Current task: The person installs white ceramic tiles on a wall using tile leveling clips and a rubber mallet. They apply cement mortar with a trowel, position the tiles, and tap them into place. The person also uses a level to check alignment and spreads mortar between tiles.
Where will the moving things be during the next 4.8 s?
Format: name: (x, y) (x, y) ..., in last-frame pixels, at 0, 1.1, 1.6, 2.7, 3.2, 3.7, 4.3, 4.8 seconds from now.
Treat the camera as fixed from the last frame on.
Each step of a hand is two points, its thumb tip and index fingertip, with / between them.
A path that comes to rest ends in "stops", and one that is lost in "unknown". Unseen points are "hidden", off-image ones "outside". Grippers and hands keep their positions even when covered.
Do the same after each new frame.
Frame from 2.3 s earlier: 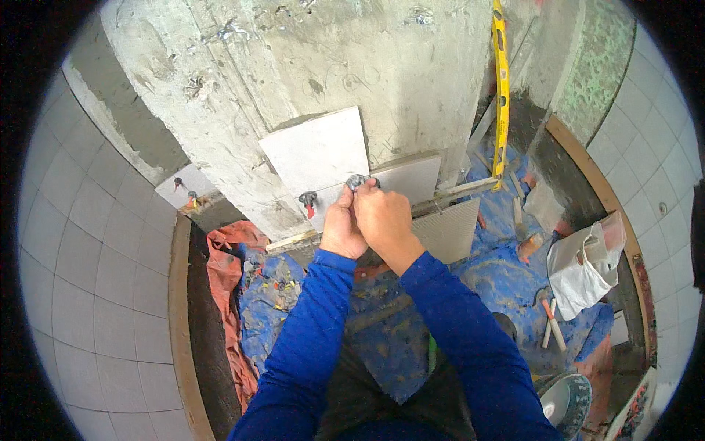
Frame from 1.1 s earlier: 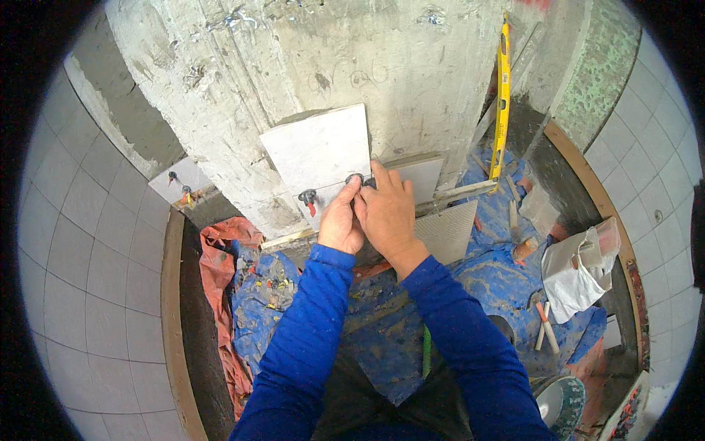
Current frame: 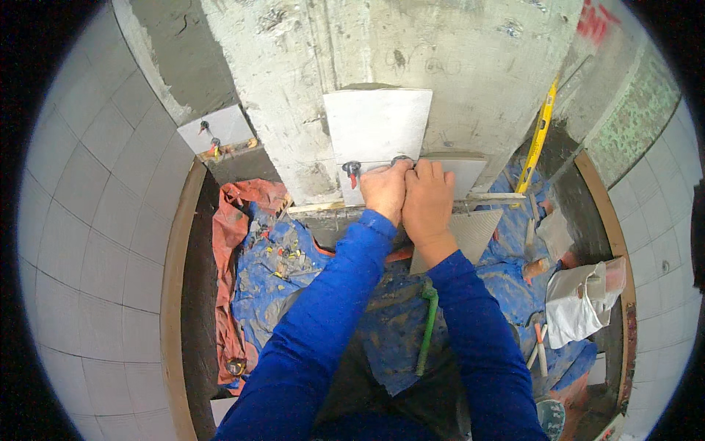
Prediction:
left hand: (409, 163)/(405, 170) (354, 167)/(362, 178) (342, 168)/(369, 172) (350, 162)/(366, 172) (349, 160)/(361, 165) (345, 161)/(361, 165) (348, 161)/(368, 167) (344, 157)/(360, 166)
right hand: (405, 181)/(407, 176) (354, 174)/(358, 188) (357, 172)/(355, 188) (354, 175)/(358, 187) (352, 170)/(356, 183) (352, 172)/(357, 176) (353, 174)/(358, 183) (346, 173)/(355, 185)

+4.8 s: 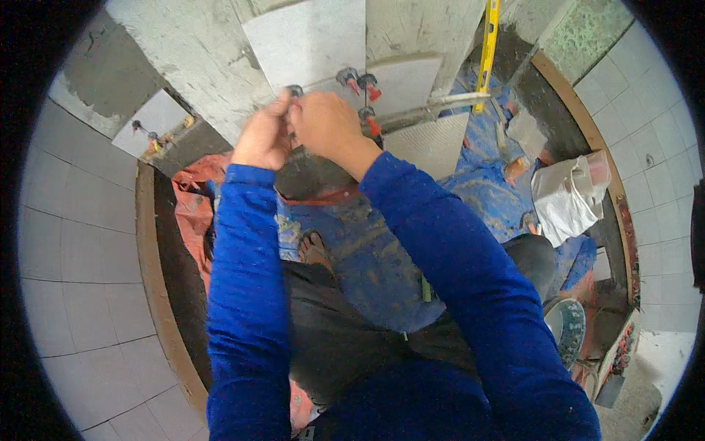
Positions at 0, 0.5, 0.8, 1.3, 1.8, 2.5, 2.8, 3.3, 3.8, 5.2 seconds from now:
green rubber mallet: (425, 289) (425, 289) (425, 289) (425, 289) (419, 242) (491, 62) (460, 37) outside outside (223, 26)
left hand: (284, 94)/(303, 99) (280, 94)/(299, 94) (283, 93)/(304, 92) (281, 108)/(306, 113) (243, 109)/(248, 111) (257, 92)/(258, 93) (265, 95)/(261, 96) (279, 96)/(271, 96) stops
right hand: (290, 107)/(303, 118) (288, 103)/(303, 110) (296, 112)/(304, 110) (391, 198)/(401, 200) (413, 256)/(424, 253) (474, 115)/(477, 97) (467, 104)/(476, 66) (470, 65)/(458, 8) (411, 22)/outside (383, 48)/(356, 5)

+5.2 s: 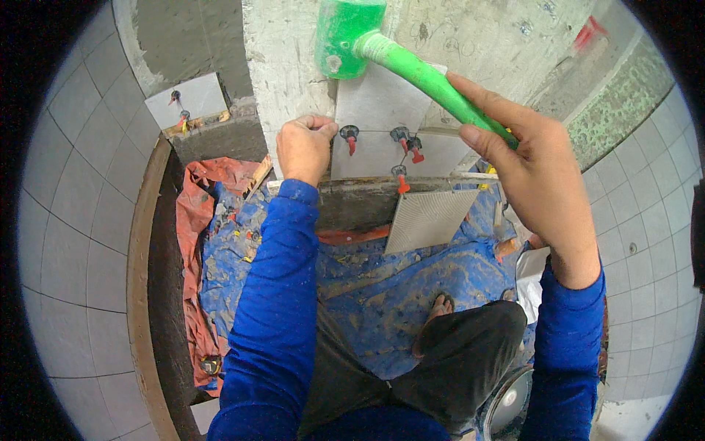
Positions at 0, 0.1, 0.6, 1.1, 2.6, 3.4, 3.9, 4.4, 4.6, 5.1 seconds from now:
green rubber mallet: (413, 71) (417, 52) (508, 104) (511, 161) (327, 192) (346, 185) (345, 186) (492, 158) (501, 177) (499, 181)
left hand: (333, 127)/(327, 125) (333, 126)/(327, 125) (319, 128)/(318, 125) (316, 132)/(312, 127) (220, 124)/(218, 116) (229, 117)/(240, 110) (230, 124)/(230, 113) (309, 131)/(315, 122) (315, 134)/(320, 127) (321, 129)/(313, 127)
right hand: (468, 133)/(457, 86) (477, 119)/(468, 68) (494, 145)/(510, 101) (487, 180)/(500, 153) (314, 222)/(325, 179) (316, 229)/(328, 177) (323, 227)/(333, 184) (473, 173)/(480, 153) (477, 179)/(472, 175) (466, 183)/(462, 177)

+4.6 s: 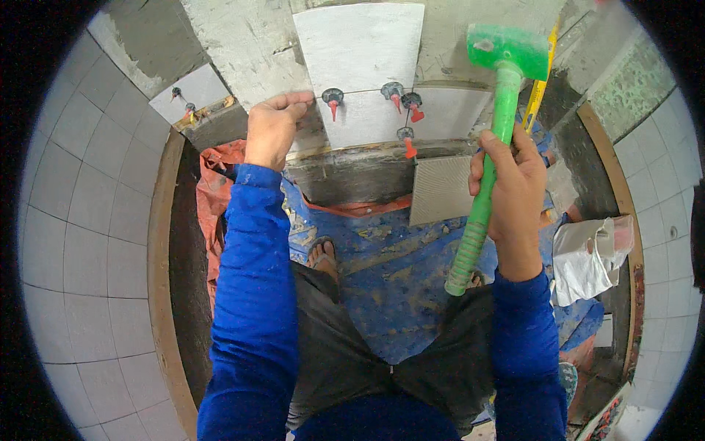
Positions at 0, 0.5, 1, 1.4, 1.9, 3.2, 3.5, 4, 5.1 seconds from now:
green rubber mallet: (502, 123) (493, 128) (503, 126) (509, 118) (510, 121) (399, 321) stops
left hand: (304, 104)/(310, 97) (309, 98)/(303, 98) (303, 96)/(295, 98) (312, 83)/(292, 104) (309, 83)/(293, 99) (326, 102)/(349, 107) (330, 96)/(370, 93) (336, 100)/(362, 98) (378, 93)/(389, 103)
right hand: (485, 134)/(481, 131) (472, 140)/(469, 133) (464, 133)/(467, 112) (462, 134)/(466, 109) (474, 147)/(481, 121) (333, 116)/(354, 125) (341, 113)/(359, 120) (348, 118)/(359, 122) (381, 121)/(396, 121)

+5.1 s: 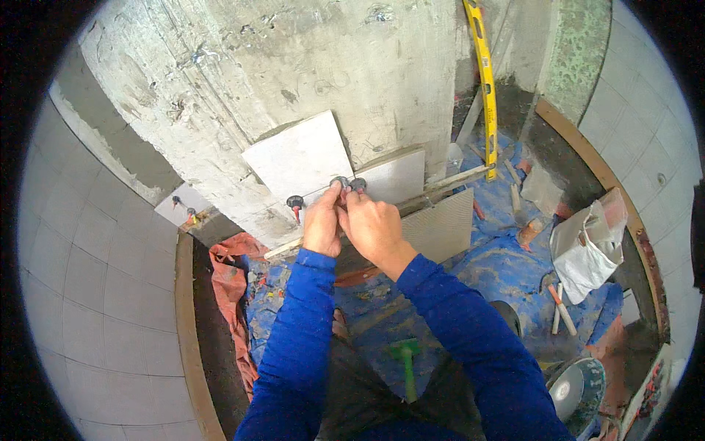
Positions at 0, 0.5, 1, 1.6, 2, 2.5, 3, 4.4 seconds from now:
left hand: (333, 183)/(345, 189) (338, 181)/(341, 187) (326, 200)/(328, 185) (327, 186)/(356, 179) (333, 186)/(357, 182) (335, 185)/(352, 184) (334, 182)/(354, 183) (342, 182)/(354, 186)
right hand: (340, 208)/(353, 204) (345, 206)/(347, 199) (337, 208)/(338, 202) (340, 198)/(352, 200) (350, 201)/(355, 199) (347, 201)/(354, 202) (347, 199)/(353, 198) (352, 205)/(361, 201)

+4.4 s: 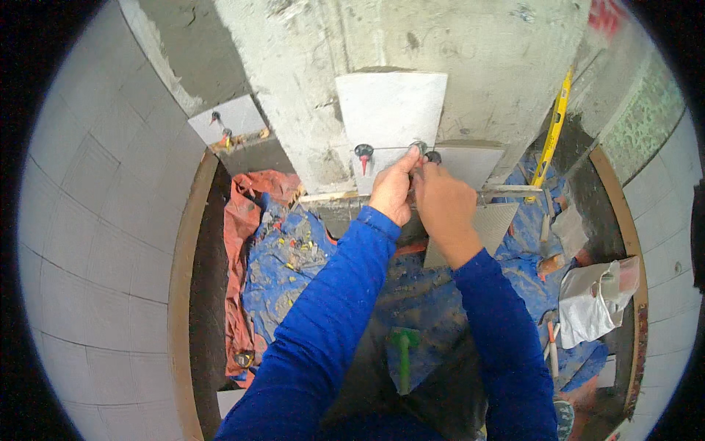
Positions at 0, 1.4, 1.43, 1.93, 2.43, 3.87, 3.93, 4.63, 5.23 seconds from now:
green rubber mallet: (404, 355) (404, 355) (404, 355) (404, 355) (404, 355) (551, 195) (552, 194) (567, 201) (581, 204)
left hand: (413, 150)/(422, 158) (398, 141)/(412, 152) (399, 141)/(414, 152) (407, 137)/(416, 148) (402, 176)/(399, 181) (408, 108)/(357, 76) (416, 104)/(363, 74) (427, 92)/(424, 64) (367, 86)/(415, 58)
right hand: (418, 176)/(428, 175) (403, 172)/(405, 172) (403, 172)/(404, 172) (410, 169)/(411, 171) (401, 291)/(410, 284) (522, 230)/(551, 196) (523, 229)/(553, 196) (535, 242)/(564, 205) (545, 243)/(577, 206)

